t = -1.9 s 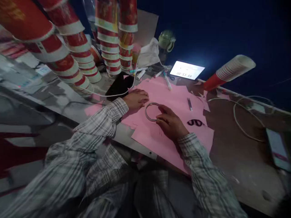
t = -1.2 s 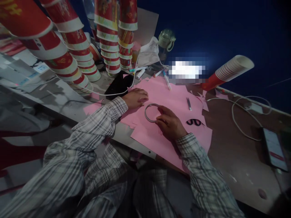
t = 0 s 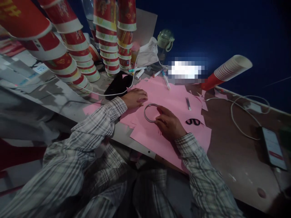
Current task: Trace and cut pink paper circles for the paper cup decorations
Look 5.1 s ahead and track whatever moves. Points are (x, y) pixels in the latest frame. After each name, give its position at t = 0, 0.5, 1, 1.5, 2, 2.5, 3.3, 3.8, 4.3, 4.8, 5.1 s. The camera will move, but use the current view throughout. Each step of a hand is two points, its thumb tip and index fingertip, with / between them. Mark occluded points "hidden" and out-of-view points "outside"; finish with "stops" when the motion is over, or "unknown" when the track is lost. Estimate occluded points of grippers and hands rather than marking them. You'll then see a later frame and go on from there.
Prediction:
white pen with yellow end: (157, 73) (157, 73) (157, 73) (157, 73) (157, 73) (157, 73) (157, 73) (157, 73) (160, 72) (163, 70) (187, 99)
left hand: (143, 104)/(147, 100) (149, 121)/(156, 108) (149, 120)/(156, 109) (151, 115)/(154, 111) (152, 115)/(154, 112) (152, 115)/(155, 110) (153, 113)/(154, 111) (153, 112)/(154, 111) (154, 111)/(153, 111) (152, 116)/(154, 112) (151, 115)/(155, 110)
right hand: (156, 120)/(155, 122) (156, 120)/(155, 121) (173, 109)/(171, 104) (193, 97)/(190, 95) (166, 86)/(166, 82) (175, 94)/(175, 84) (167, 86)/(169, 79) (166, 82)/(169, 77) (156, 74)/(154, 75) (163, 72)/(162, 70) (202, 98)/(199, 98)

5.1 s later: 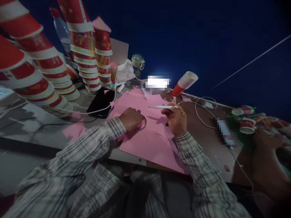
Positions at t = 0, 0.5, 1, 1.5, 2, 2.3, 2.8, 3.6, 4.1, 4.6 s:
white pen with yellow end: (163, 107) (165, 114) (169, 115) (167, 118) (160, 120) (158, 120) (156, 120) (154, 136) (144, 149) (132, 141)
right hand: (172, 105)/(171, 105) (172, 115)/(168, 113) (172, 120)/(171, 116) (171, 118)/(168, 116) (160, 119)/(158, 117) (158, 119)/(155, 118) (155, 120)/(153, 118) (151, 136)/(149, 133) (142, 151)/(138, 146) (130, 142)/(128, 135)

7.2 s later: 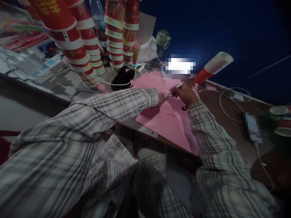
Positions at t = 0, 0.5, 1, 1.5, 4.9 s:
metal ring: hidden (154, 98) (152, 76) (151, 80) (152, 78)
white pen with yellow end: (175, 89) (201, 96) (184, 96) (181, 97) (178, 97)
scalloped pink paper scrap: (168, 107) (168, 107) (168, 107) (168, 107) (161, 99)
right hand: (171, 87)/(172, 91) (202, 94)/(198, 95) (179, 101)/(179, 93) (173, 104)/(176, 96) (172, 105)/(174, 96)

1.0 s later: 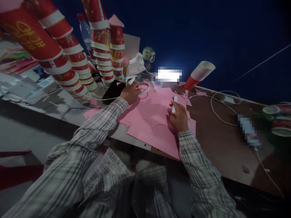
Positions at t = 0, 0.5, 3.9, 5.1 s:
metal ring: (142, 88) (142, 91) (142, 90) (147, 102)
white pen with yellow end: (174, 105) (172, 105) (168, 107) (166, 108)
scalloped pink paper scrap: (156, 114) (156, 114) (153, 109) (174, 105)
left hand: (138, 92)/(140, 95) (138, 95)/(140, 93) (147, 99)/(140, 108) (145, 105)/(144, 106)
right hand: (170, 110)/(170, 102) (165, 113)/(168, 104) (164, 115)/(164, 106) (162, 116)/(161, 108)

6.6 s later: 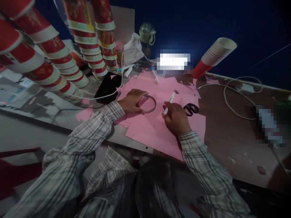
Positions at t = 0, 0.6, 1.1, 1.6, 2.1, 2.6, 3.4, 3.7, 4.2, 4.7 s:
white pen with yellow end: (169, 104) (173, 103) (153, 97) (152, 96) (151, 97) (151, 98) (151, 98) (151, 98) (157, 95) (162, 95)
left hand: (144, 113)/(149, 94) (138, 97)/(142, 90) stops
right hand: (165, 114)/(163, 103) (166, 112)/(167, 100) (145, 112)/(150, 95) (144, 113)/(147, 95) (143, 114)/(147, 96) (143, 115)/(146, 96) (143, 115)/(147, 96) (143, 116)/(148, 96) (148, 109)/(156, 90) (153, 107)/(159, 88)

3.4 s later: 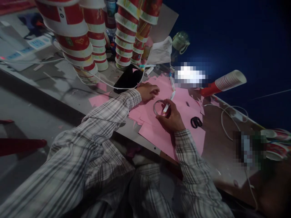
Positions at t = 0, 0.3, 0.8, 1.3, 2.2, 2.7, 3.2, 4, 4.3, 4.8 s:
white pen with yellow end: (169, 102) (169, 103) (179, 101) (183, 103) (174, 102) (170, 102) stops
left hand: (153, 96)/(159, 92) (153, 97)/(159, 92) (153, 96)/(159, 93) (153, 96)/(159, 93) (153, 95)/(158, 93) (153, 96)/(159, 92) (153, 96)/(158, 93) (154, 96)/(159, 93) (158, 101)/(162, 93) (157, 116)/(167, 99)
right hand: (157, 116)/(165, 99) (157, 117)/(165, 99) (166, 112)/(176, 96) (172, 112)/(180, 96) unknown

